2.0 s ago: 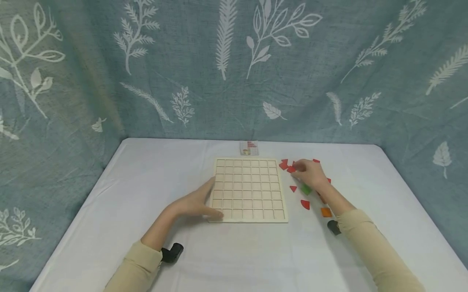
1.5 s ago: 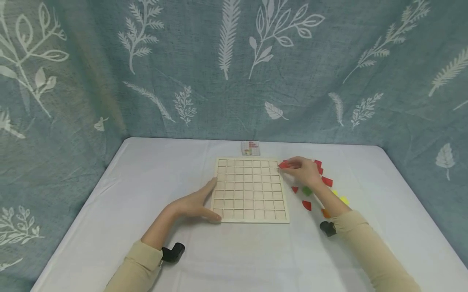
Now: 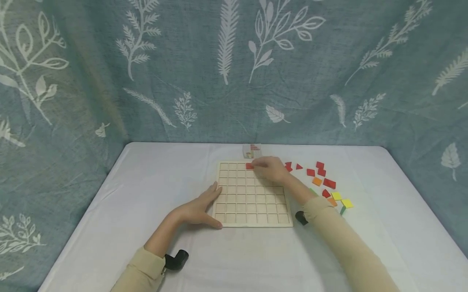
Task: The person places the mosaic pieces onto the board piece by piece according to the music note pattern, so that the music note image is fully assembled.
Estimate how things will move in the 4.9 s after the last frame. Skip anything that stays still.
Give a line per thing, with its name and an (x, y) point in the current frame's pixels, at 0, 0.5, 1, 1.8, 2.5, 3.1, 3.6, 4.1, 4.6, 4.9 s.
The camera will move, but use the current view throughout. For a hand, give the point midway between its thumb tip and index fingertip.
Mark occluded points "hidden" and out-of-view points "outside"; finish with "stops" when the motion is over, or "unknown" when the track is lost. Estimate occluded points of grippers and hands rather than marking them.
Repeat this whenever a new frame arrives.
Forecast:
red triangle tile: (298, 167) (299, 165) (299, 163) (272, 161) (258, 167) stops
red square tile: (289, 169) (289, 169) (289, 169) (289, 169) (289, 169) (288, 169) (288, 169) (287, 168) (256, 173) (251, 174)
right hand: (244, 164) (283, 162) (288, 164) (261, 162) (247, 166) (267, 160) (278, 170) (278, 168) (248, 174) (243, 174)

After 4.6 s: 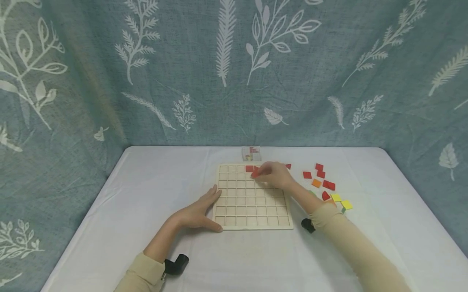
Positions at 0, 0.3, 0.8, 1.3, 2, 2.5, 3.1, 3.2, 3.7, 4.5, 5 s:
red square tile: hidden hidden hidden hidden (297, 171) (266, 174) (258, 176) stops
red triangle tile: (288, 166) (288, 166) (288, 166) (288, 166) (288, 166) (288, 166) (288, 166) (288, 166) (288, 166) (284, 166) (268, 174)
right hand: (247, 175) (242, 176) (244, 173) (289, 169) (288, 171) (257, 175) (250, 175) (253, 172) (278, 165) (273, 166) (257, 174)

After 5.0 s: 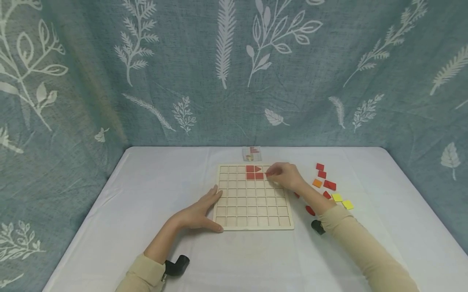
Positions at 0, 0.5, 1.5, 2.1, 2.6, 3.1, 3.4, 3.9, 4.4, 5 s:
red square tile: (328, 184) (328, 184) (328, 184) (328, 182) (320, 177) (283, 176) (258, 183) (250, 183) stops
right hand: (257, 174) (256, 175) (306, 174) (317, 181) (310, 177) (274, 176) (250, 183) (243, 183) (246, 179) (299, 170)

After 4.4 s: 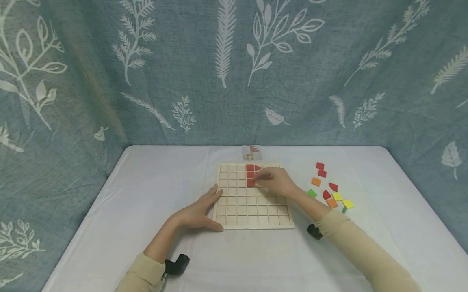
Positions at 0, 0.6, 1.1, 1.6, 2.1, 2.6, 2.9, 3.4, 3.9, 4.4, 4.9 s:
red square tile: (322, 174) (321, 173) (320, 172) (304, 170) (270, 179) (260, 182) stops
red square tile: (320, 165) (320, 165) (320, 165) (320, 165) (320, 165) (320, 165) (320, 165) (320, 165) (320, 165) (319, 166) (300, 167)
right hand: (246, 179) (299, 170) (310, 172) (294, 171) (261, 179) (252, 183) (251, 183) (272, 171) (307, 162) (308, 165) (290, 167)

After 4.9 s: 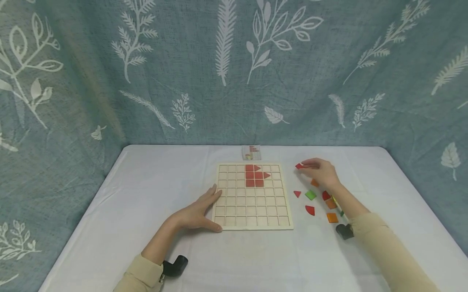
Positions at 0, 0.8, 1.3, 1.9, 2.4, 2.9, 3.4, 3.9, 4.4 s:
red square tile: (300, 166) (269, 182) stops
red triangle tile: (297, 194) (297, 194) (297, 194) (297, 194) (298, 193) (291, 189) (278, 181) stops
right hand: (290, 166) (259, 182) (259, 181) (281, 183) (287, 192) (279, 189) (267, 182) (266, 182) (282, 175)

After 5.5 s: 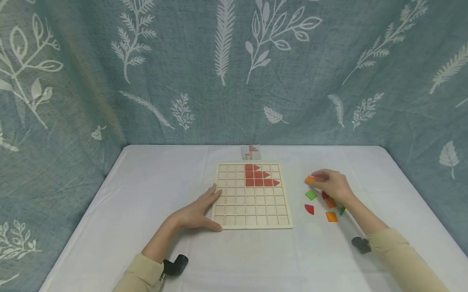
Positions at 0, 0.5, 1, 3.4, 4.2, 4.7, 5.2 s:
orange square tile: (310, 179) (287, 181) (256, 189) (250, 190) stops
green square tile: (311, 195) (311, 195) (311, 195) (299, 191) (254, 199) stops
right hand: (300, 179) (275, 180) (247, 188) (289, 191) (246, 199) (243, 199) (265, 194)

